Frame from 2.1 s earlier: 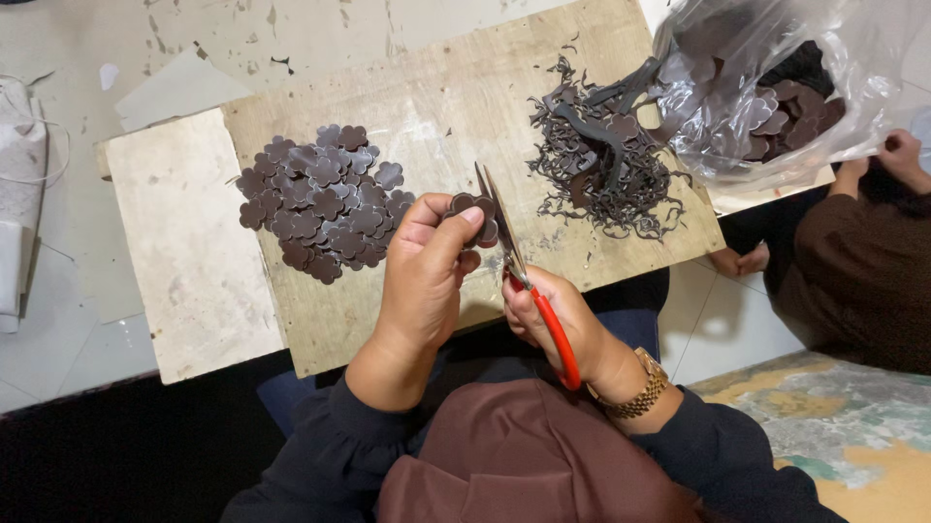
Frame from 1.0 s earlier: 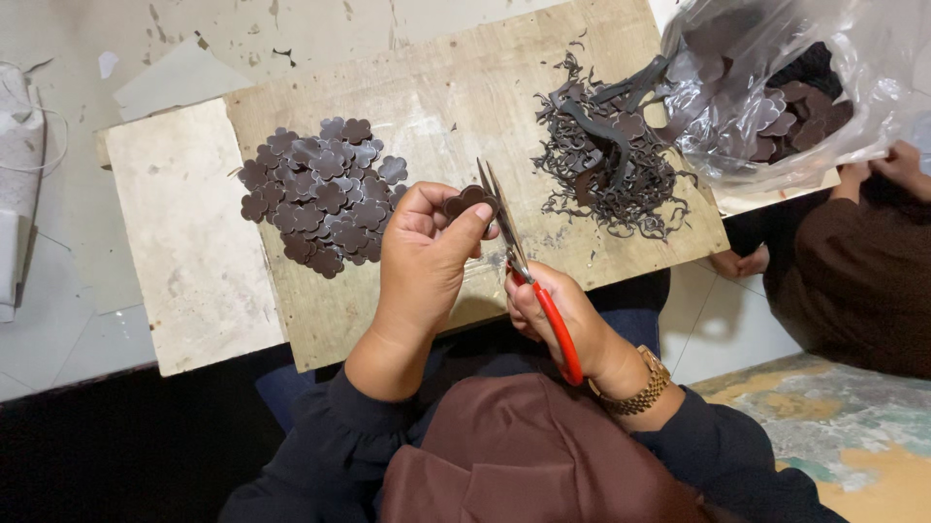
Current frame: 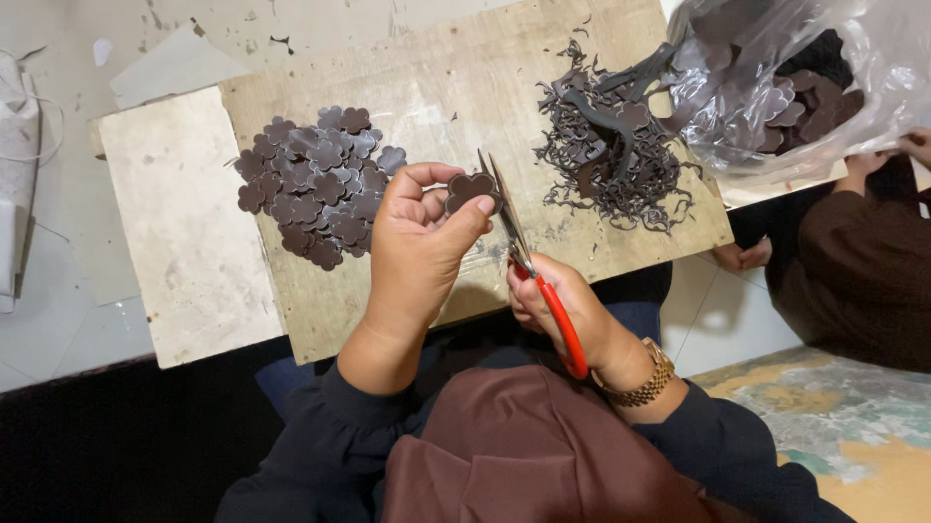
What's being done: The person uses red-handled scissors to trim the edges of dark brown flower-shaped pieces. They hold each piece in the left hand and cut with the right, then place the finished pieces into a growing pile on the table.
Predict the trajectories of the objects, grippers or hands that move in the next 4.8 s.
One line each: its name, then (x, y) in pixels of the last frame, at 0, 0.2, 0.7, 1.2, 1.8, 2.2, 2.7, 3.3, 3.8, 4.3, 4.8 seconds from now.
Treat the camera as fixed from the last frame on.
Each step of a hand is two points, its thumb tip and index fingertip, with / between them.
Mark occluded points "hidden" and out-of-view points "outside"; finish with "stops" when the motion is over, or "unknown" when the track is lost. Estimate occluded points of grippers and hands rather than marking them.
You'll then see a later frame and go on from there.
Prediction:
dark brown flower-shaped piece: (473, 196) (471, 191) (473, 201) (480, 191) (479, 200) (485, 197) (491, 200) (491, 206) (490, 211) (489, 216) (495, 222)
left hand: (483, 205)/(459, 173) (477, 199)/(454, 169) (481, 210)/(458, 177) (474, 205)/(457, 183) (486, 215)/(491, 218) (482, 208)/(487, 216) (492, 214)/(494, 225) (490, 219)/(495, 222) (491, 220)/(490, 218) (493, 224)/(497, 217) (497, 228)/(498, 227)
right hand: (525, 285)/(518, 297) (521, 283)/(515, 298) (531, 294)/(520, 307) (533, 290)/(517, 303) (536, 295)/(517, 304) (538, 294)/(518, 304) (539, 297)/(516, 303) (531, 304)/(506, 303) (534, 305)/(497, 294) (540, 300)/(491, 266) (546, 303)/(492, 280)

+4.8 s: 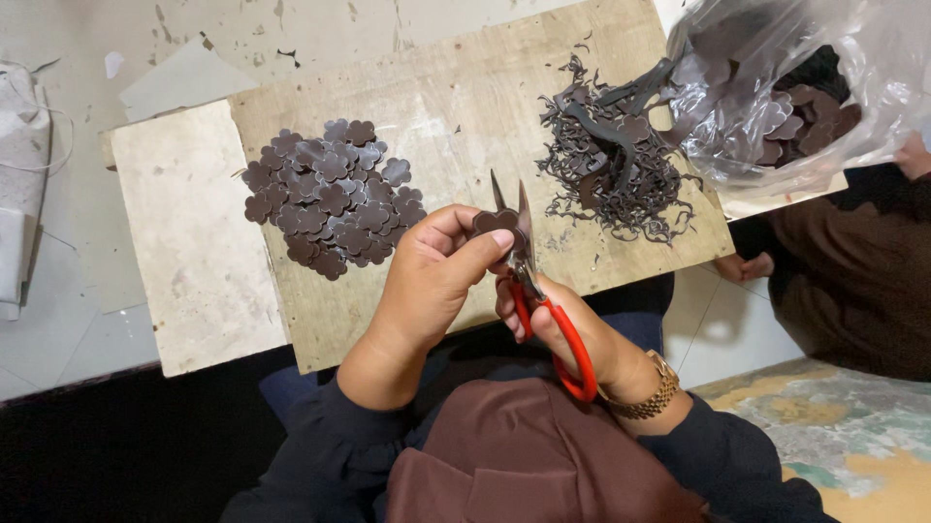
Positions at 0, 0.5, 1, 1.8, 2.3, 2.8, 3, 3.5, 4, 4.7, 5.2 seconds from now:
dark brown flower-shaped piece: (498, 232) (497, 231) (491, 228) (479, 221) (472, 209) (479, 210) stops
left hand: (499, 239)/(500, 238) (499, 232)/(497, 235) (488, 225)/(487, 231) (475, 216)/(478, 225) (481, 207)/(479, 212) (489, 211)/(484, 213) (485, 213)/(481, 209) (494, 221)/(486, 213) (485, 216)/(479, 197) (491, 225)/(468, 187) (482, 218)/(458, 185)
right hand: (548, 314)/(495, 290) (534, 296)/(512, 306) (533, 298)/(515, 310) (529, 298)/(522, 315) (531, 299)/(523, 318) (535, 294)/(526, 311) (529, 295)/(521, 311) (533, 301)/(521, 312) (531, 298)/(523, 313) (531, 306)/(520, 315) (528, 299)/(521, 314)

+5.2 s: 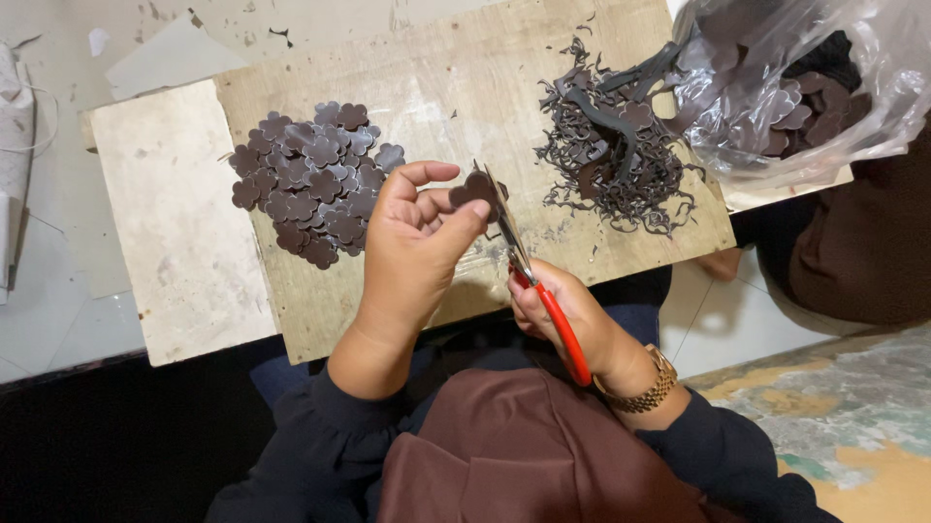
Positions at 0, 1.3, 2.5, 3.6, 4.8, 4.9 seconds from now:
dark brown flower-shaped piece: (477, 196) (495, 220) (498, 225) (481, 218) (470, 213) (468, 208)
left hand: (479, 208)/(455, 172) (497, 226)/(488, 212) (496, 223)/(490, 220) (484, 210)/(482, 211) (482, 214)/(479, 208) (480, 209)/(476, 205)
right hand: (524, 291)/(517, 305) (538, 308)/(495, 272) (543, 298)/(493, 273) (523, 293)/(513, 304) (522, 293)/(518, 308) (522, 292)/(518, 310)

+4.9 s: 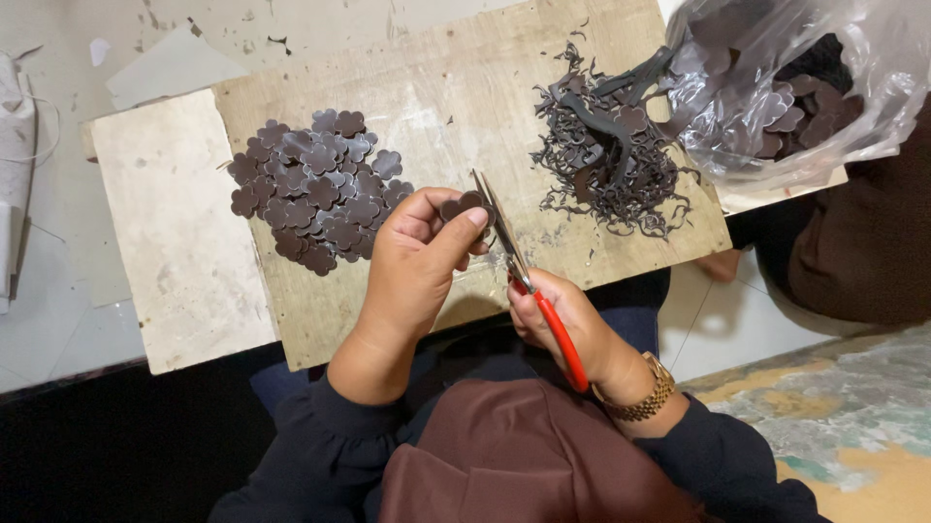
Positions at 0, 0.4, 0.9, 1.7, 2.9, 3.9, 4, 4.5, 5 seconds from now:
dark brown flower-shaped piece: (465, 214) (472, 212) (475, 211) (473, 208) (482, 209) (490, 214) (497, 222) stops
left hand: (477, 214)/(473, 211) (482, 219)/(479, 206) (484, 218)/(475, 201) (480, 222)/(460, 188) (487, 221)/(454, 188) (494, 223)/(481, 205) (503, 229)/(492, 216) (501, 229)/(498, 223) (501, 226)/(499, 226)
right hand: (521, 296)/(517, 314) (525, 304)/(517, 314) (532, 300)/(523, 313) (531, 305)/(518, 315) (539, 308)/(517, 317) (537, 312)/(506, 309) (544, 318)/(497, 288) (547, 308)/(496, 289) (543, 298)/(516, 309)

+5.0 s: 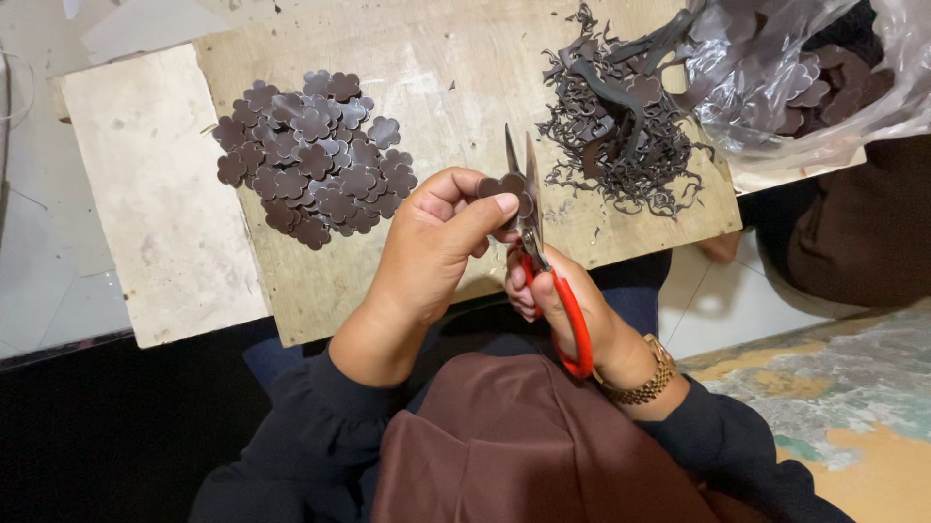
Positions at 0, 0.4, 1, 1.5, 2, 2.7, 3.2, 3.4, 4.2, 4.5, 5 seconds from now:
red-handled scissors: (537, 256) (537, 253) (535, 257) (533, 255) (530, 257) (538, 254) (537, 253) (557, 241) (519, 212) (511, 224) (677, 137)
dark brown flower-shaped piece: (503, 200) (502, 195) (487, 193) (476, 179) (471, 170) (488, 179) (485, 173) (475, 176) (400, 186) hidden hidden
left hand: (503, 201)/(500, 201) (500, 200)/(494, 201) (482, 188)/(480, 192) (477, 177)/(476, 177) (485, 178)/(472, 165) (501, 184)/(488, 171) (493, 183)/(483, 169) (478, 182)/(477, 174) (399, 191)/(388, 165) (414, 245)/(368, 199) (394, 231)/(363, 188)
right hand: (545, 277)/(516, 287) (542, 275)/(521, 288) (538, 278)/(525, 292) (525, 268)/(520, 290) (522, 274)/(520, 293) (541, 278)/(529, 290) (539, 274)/(529, 288) (563, 258)/(543, 274) (514, 222)/(522, 198) (507, 234)/(520, 208) (661, 145)/(683, 131)

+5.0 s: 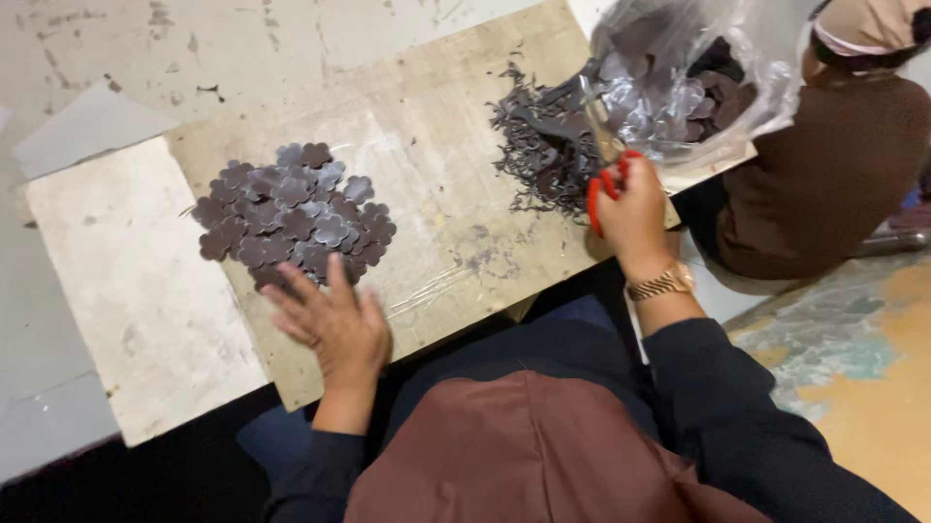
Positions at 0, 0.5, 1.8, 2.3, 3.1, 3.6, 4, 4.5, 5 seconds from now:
red-handled scissors: (611, 157) (613, 170) (603, 183) (595, 179) (599, 171) (597, 172) (600, 173) stops
left hand: (372, 283)/(336, 246) (410, 246)/(358, 210) (572, 119)/(560, 117) (553, 136)/(550, 91) (558, 127)/(551, 82) (552, 135)/(559, 97) (554, 144)/(577, 101) (570, 126)/(569, 117) (504, 76)/(505, 76)
right hand: (600, 166)/(615, 152) (600, 164)/(616, 149) (588, 171)/(612, 156) (583, 174)/(606, 159) (586, 160)/(610, 145) (586, 167)/(608, 151) (586, 164)/(609, 151) stops

